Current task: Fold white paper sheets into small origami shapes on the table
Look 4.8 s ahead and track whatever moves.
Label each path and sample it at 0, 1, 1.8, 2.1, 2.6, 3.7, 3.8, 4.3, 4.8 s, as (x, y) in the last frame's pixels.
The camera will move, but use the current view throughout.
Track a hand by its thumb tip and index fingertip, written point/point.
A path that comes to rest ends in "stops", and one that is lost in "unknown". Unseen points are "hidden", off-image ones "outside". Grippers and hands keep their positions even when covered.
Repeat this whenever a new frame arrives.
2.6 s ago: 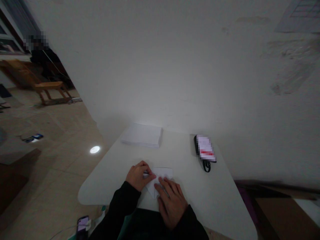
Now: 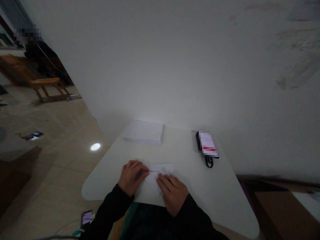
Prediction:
folded white paper sheet: (155, 179) (155, 177) (157, 176) (157, 177) (155, 176) (156, 175) (156, 174) (167, 155) (171, 156)
left hand: (148, 174)/(148, 171) (152, 171)/(148, 172) (150, 199)/(158, 187) (147, 194)/(156, 187) (144, 183)/(149, 180) (146, 186)/(151, 179) (146, 175)/(146, 172) (170, 160)/(172, 150) (173, 168)/(174, 150)
right hand: (163, 191)/(156, 180) (162, 191)/(156, 178) (162, 190)/(156, 180) (163, 188)/(156, 180) (164, 189)/(156, 180) (164, 188)/(156, 180) (167, 185)/(158, 178) (173, 163)/(168, 162) (171, 163)/(174, 148)

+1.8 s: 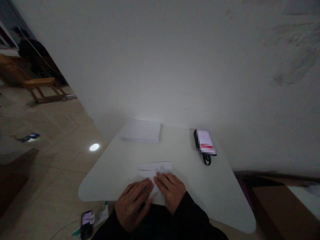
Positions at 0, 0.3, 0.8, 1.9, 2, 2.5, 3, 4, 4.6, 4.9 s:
folded white paper sheet: (154, 175) (154, 176) (153, 175) (153, 174) (153, 173) (164, 153) (169, 155) (170, 154) (170, 160) (169, 160)
left hand: (147, 198)/(155, 186) (144, 193)/(153, 186) (141, 183)/(147, 180) (143, 185)/(148, 178) (143, 174)/(143, 171) (167, 159)/(169, 148) (170, 166)/(171, 148) (169, 160)/(169, 150) (172, 171)/(173, 154) (172, 170)/(172, 155)
right hand: (159, 188)/(154, 179) (160, 187)/(154, 179) (162, 188)/(153, 179) (162, 186)/(154, 179) (164, 184)/(156, 177) (171, 161)/(165, 161) (169, 161)/(171, 147) (171, 157)/(172, 152) (171, 156)/(171, 156) (172, 159)/(170, 157)

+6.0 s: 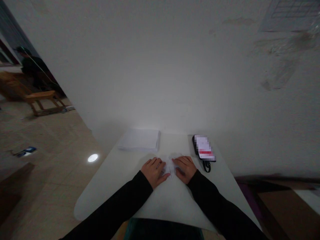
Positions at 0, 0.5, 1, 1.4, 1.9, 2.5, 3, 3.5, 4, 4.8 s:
folded white paper sheet: (170, 167) (171, 168) (172, 170) (174, 156) (177, 151) (174, 164) (175, 165) (174, 164) (174, 167) (175, 167)
left hand: (169, 175)/(166, 166) (163, 173)/(169, 163) (160, 170)/(168, 166) (170, 161)/(170, 159) (173, 153)/(175, 151) (170, 158)/(168, 152) (177, 174)/(176, 159) (171, 168)/(173, 166) (175, 172)/(175, 165) (172, 168)/(169, 161)
right hand: (178, 172)/(171, 161) (183, 170)/(173, 162) (176, 179)/(174, 163) (181, 158)/(185, 146) (176, 158)/(176, 153) (180, 163)/(180, 162) (180, 160)/(177, 160) (181, 165)/(175, 162) (179, 170)/(173, 165) (182, 165)/(183, 161)

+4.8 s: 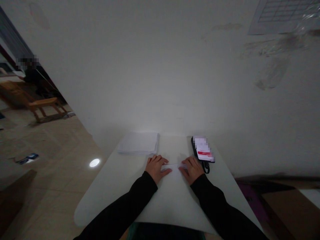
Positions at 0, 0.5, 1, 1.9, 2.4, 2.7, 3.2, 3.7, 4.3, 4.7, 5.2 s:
folded white paper sheet: (174, 169) (173, 169) (169, 166) (177, 159) (177, 160) (175, 162) (172, 160) (170, 159) stops
left hand: (172, 171)/(168, 163) (169, 165)/(168, 163) (162, 154)/(161, 154) (169, 161)/(166, 158) (166, 159)/(168, 158) (167, 158)/(174, 158) (171, 163)/(170, 158) (174, 167)/(174, 164) (176, 167)/(173, 165) stops
right hand: (181, 167)/(183, 163) (181, 166)/(181, 167) (176, 173)/(179, 174) (187, 162)/(189, 152) (188, 165)/(184, 163) (187, 168)/(180, 164) (182, 170)/(178, 168) (180, 168)/(179, 167) (178, 167)/(180, 168) (180, 164)/(183, 156) (178, 164)/(176, 167)

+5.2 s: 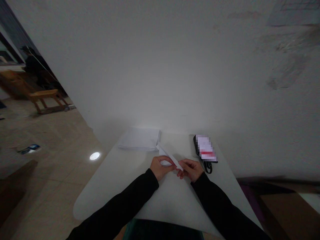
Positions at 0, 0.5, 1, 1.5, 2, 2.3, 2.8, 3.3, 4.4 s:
folded white paper sheet: (170, 157) (172, 159) (177, 159) (177, 153) (178, 152) (179, 152) (178, 155) (177, 160) (178, 153)
left hand: (177, 167)/(175, 165) (178, 167)/(173, 154) (170, 156)/(162, 145) (170, 155)/(163, 149) (167, 153)/(161, 150) (165, 151)/(165, 152) (164, 151)/(164, 152) (165, 153)/(155, 152) (167, 154)/(164, 149)
right hand: (180, 163)/(178, 166) (180, 163)/(183, 160) (187, 163)/(185, 160) (188, 161)/(189, 160) (191, 158)/(193, 159) (191, 159)/(194, 158) (193, 161)/(191, 159) (195, 162)/(190, 161) (194, 158)/(194, 156)

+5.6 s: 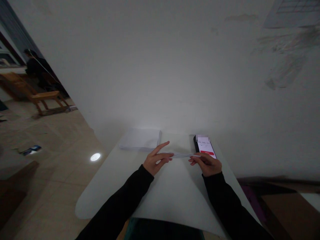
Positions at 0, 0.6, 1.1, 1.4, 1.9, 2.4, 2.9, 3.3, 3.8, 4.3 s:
folded white paper sheet: (180, 155) (179, 157) (179, 159) (177, 160) (176, 157) (178, 153) (179, 154) (180, 154) (179, 151) (172, 154)
left hand: (170, 160)/(173, 158) (167, 158)/(167, 159) (167, 159)/(164, 157) (166, 156)/(156, 158) (164, 155)/(163, 160) (170, 160)/(164, 157) (167, 155)/(168, 155) (169, 158)/(167, 160) (166, 150)/(155, 140) (179, 156)/(182, 153)
right hand: (194, 157)/(194, 156) (195, 158)/(195, 155) (194, 159)/(193, 156) (193, 161)/(191, 158) (192, 159)/(192, 157) (194, 157)/(195, 155) (193, 158)/(194, 155) (191, 159)/(188, 161) (189, 159)/(186, 161) (185, 160)/(182, 168)

